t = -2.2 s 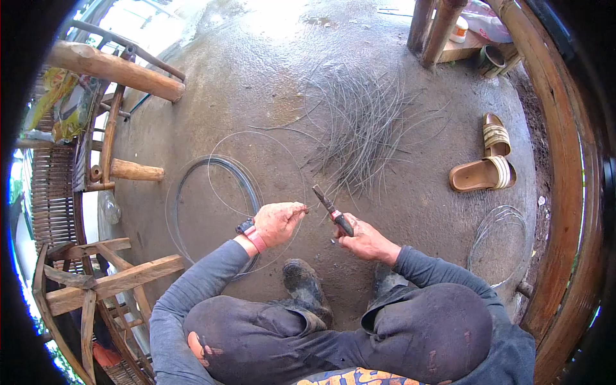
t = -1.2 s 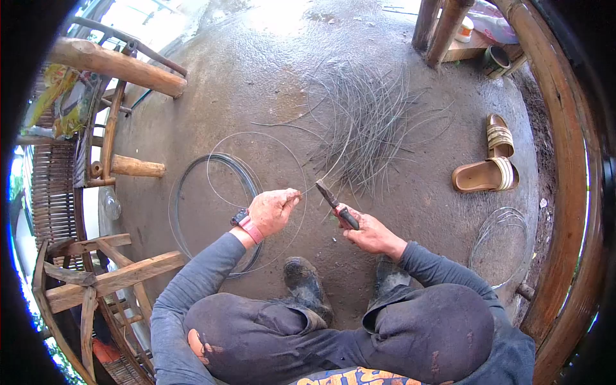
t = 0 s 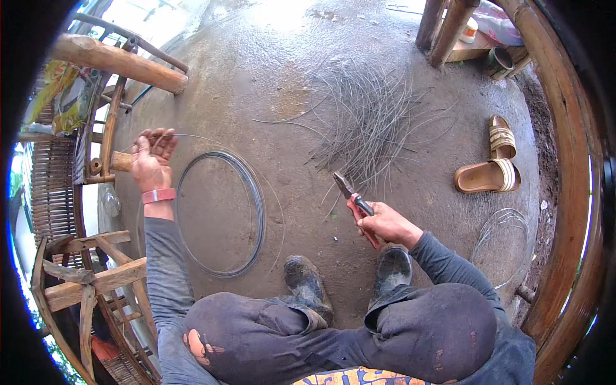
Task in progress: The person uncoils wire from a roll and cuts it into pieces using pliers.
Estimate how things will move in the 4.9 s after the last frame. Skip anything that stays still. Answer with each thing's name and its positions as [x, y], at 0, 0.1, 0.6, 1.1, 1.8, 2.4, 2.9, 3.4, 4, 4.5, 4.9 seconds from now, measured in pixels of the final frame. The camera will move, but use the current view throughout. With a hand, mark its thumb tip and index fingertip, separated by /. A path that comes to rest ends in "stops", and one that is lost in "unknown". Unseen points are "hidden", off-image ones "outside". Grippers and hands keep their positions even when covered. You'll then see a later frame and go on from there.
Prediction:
pliers with red and black handles: [354, 200] [352, 196] [335, 228] [332, 242] [330, 239] [335, 222] [335, 222] [339, 221] [340, 226] [349, 209] [347, 207]
long thin looping wire strand: [164, 135] [178, 135] [210, 121] [195, 126] [182, 134] [313, 227] [314, 243] [316, 229] [316, 229] [325, 213] [318, 210]
left hand: [141, 138]/[149, 131] [163, 132]/[172, 127] [204, 121]/[215, 119] [191, 122]/[202, 119] [177, 131]/[185, 127] [316, 220]/[319, 223] [313, 246]/[316, 251] [311, 243]/[320, 231] [306, 242]/[317, 230] [316, 227]/[325, 214] [308, 223]/[318, 211]
right hand: [363, 224]/[359, 222] [360, 221]/[353, 214] [355, 244]/[341, 215] [350, 268]/[328, 251] [349, 266]/[324, 246] [353, 245]/[339, 223] [359, 243]/[341, 216] [362, 241]/[346, 217] [356, 246]/[343, 233] [356, 233]/[356, 224] [354, 230]/[345, 212]

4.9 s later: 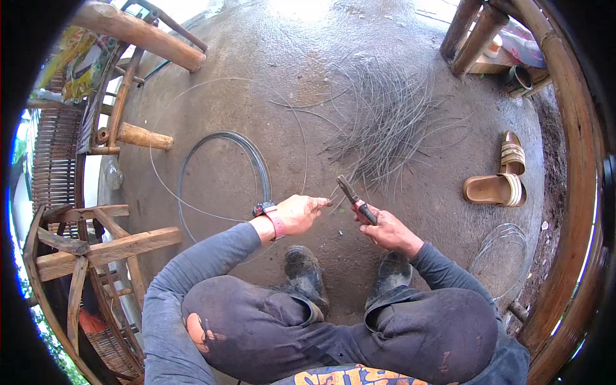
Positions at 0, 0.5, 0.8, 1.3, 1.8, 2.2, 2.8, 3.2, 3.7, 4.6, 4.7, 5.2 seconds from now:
pliers with red and black handles: [357, 202] [359, 199] [358, 196] [364, 197] [346, 211] [370, 182] [372, 187] [345, 212] [339, 215] [354, 194] stops
long thin looping wire strand: [328, 202] [324, 198] [328, 195] [329, 195] [321, 195] [320, 198] [313, 194] [321, 195] [325, 208] [325, 196] [322, 193] [320, 194]
left hand: [317, 213]/[328, 202] [313, 208]/[329, 194] [318, 209]/[333, 197] [320, 204]/[330, 197] [321, 199]/[324, 205] [317, 209]/[320, 206] [311, 199]/[313, 199] [318, 200]/[319, 200] [326, 212]/[322, 211] [319, 201]/[323, 199] [316, 198]/[319, 197] [315, 199]/[319, 198]
right hand: [362, 226]/[355, 207] [368, 218]/[362, 195] [361, 223]/[356, 200] [364, 226]/[358, 209] [355, 238]/[348, 212] [373, 207]/[371, 188] [372, 215]/[371, 191] [350, 239]/[345, 213] [345, 244]/[341, 217] [365, 221]/[362, 208] [362, 224]/[356, 205] [373, 220]/[372, 191]

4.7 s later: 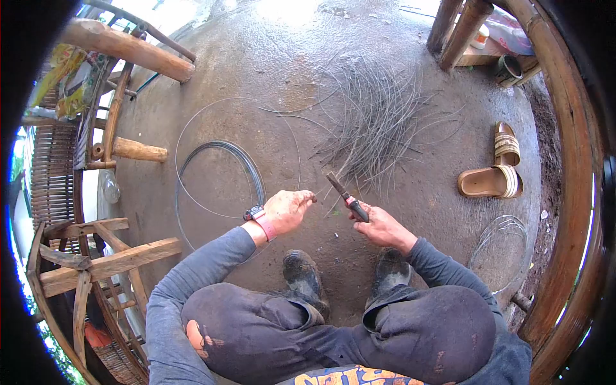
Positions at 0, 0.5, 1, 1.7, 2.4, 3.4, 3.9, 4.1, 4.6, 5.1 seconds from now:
pliers with red and black handles: [347, 197] [350, 197] [351, 198] [373, 171] [384, 169] [335, 213] [335, 210] [337, 208] [336, 207] [342, 202]
long thin looping wire strand: [314, 197] [313, 198] [308, 191] [300, 185] [294, 185] [312, 194] [315, 193] [319, 197] stops
left hand: [309, 202]/[312, 201] [307, 203]/[311, 202] [305, 197]/[309, 196] [298, 195]/[300, 188] [290, 193]/[290, 191] [315, 201]/[310, 202] [317, 202]/[315, 202] stops
right hand: [356, 225]/[349, 207] [367, 221]/[364, 192] [357, 227]/[350, 204] [375, 195]/[375, 173] [380, 195]/[384, 171] [339, 240]/[340, 210] [340, 238]/[336, 211] [342, 233]/[340, 206] [341, 235]/[338, 213] [350, 230]/[348, 219]

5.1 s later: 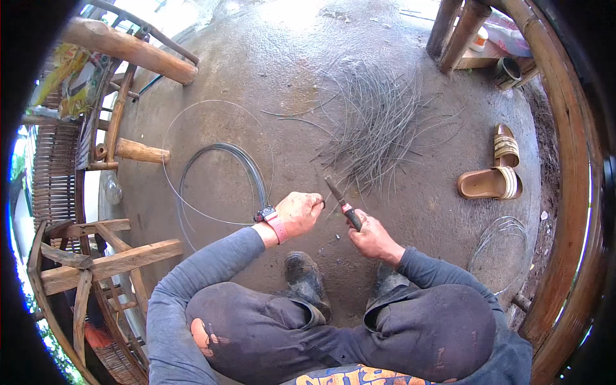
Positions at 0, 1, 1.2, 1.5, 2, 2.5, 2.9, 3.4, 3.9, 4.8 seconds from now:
pliers with red and black handles: [344, 204] [357, 190] [404, 152] [410, 151] [349, 201] [339, 204] [340, 204] [342, 199] [345, 202] [357, 190]
long thin looping wire strand: [321, 200] [311, 192] [303, 189] [300, 185] [303, 183] [315, 195] [319, 194] [320, 191] [312, 183] [315, 189]
left hand: [321, 206]/[320, 204] [308, 199]/[308, 196] [300, 195]/[300, 191] [295, 191]/[297, 188] [300, 189]/[302, 186] [311, 201]/[312, 197] [314, 201]/[315, 198] [318, 197]/[314, 197] [309, 190]/[309, 186] [312, 197]/[310, 194]
right hand: [351, 231]/[349, 221] [364, 214]/[357, 194] [403, 174]/[402, 156] [406, 176]/[405, 158] [355, 229]/[347, 206] [347, 230]/[340, 204] [349, 234]/[344, 222] [355, 224]/[348, 206] [352, 231]/[340, 210] [370, 216]/[365, 186]

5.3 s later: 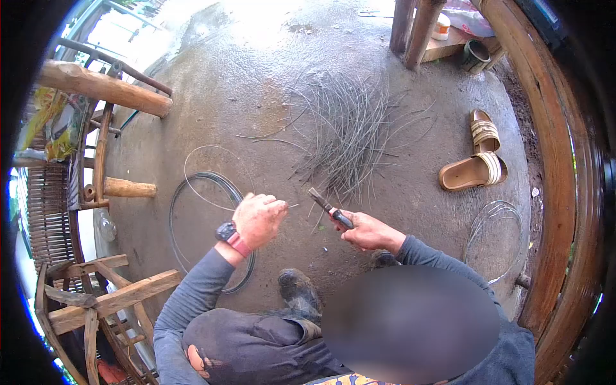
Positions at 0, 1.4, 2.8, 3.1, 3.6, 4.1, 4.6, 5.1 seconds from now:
pliers with red and black handles: [331, 210] [322, 254] [319, 244] [323, 236] [329, 236] [331, 224] [336, 219] [334, 220]
long thin looping wire strand: [287, 207] [167, 149] [302, 245] [304, 241] [308, 244] [307, 231] [300, 225] [301, 227]
left hand: [280, 212]/[281, 210] [159, 145]/[168, 140] [304, 249]/[308, 248] [306, 249]/[310, 247] [306, 252]/[313, 248] [304, 238]/[311, 234] [297, 234]/[305, 231] [302, 235]/[310, 233]
right hand: [346, 237]/[334, 221] [349, 267]/[322, 244] [338, 262]/[329, 236] [341, 255]/[329, 228] [349, 256]/[337, 241] [348, 246]/[336, 225] [351, 243]/[333, 229] [359, 234]/[344, 211]

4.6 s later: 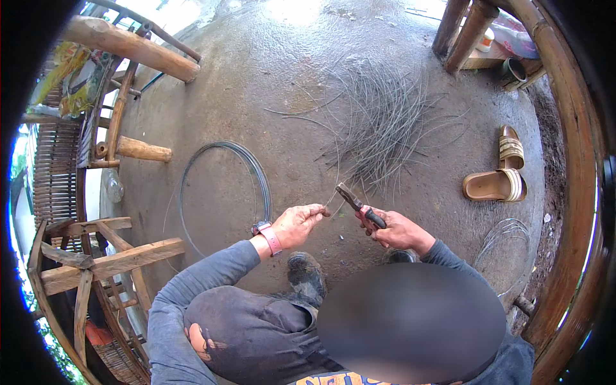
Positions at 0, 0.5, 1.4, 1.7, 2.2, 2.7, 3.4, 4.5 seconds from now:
pliers with red and black handles: [362, 208] [358, 209] [346, 222] [346, 223] [411, 153] [352, 211] [346, 219] [372, 193]
long thin looping wire strand: [324, 209] [326, 211] [313, 199] [317, 202] [330, 217] [325, 204] [330, 210] [322, 200]
left hand: [321, 217]/[328, 216] [325, 220]/[333, 219] [313, 214]/[322, 183] [317, 216]/[328, 185] [319, 227]/[329, 219] [315, 213]/[322, 208] [323, 220]/[329, 212] [313, 210]/[320, 204]
right hand: [374, 234]/[357, 218] [381, 227]/[369, 202] [365, 247]/[350, 216] [366, 244]/[351, 212] [410, 175]/[411, 152] [362, 236]/[357, 205] [362, 243]/[351, 224] [377, 221]/[366, 199]

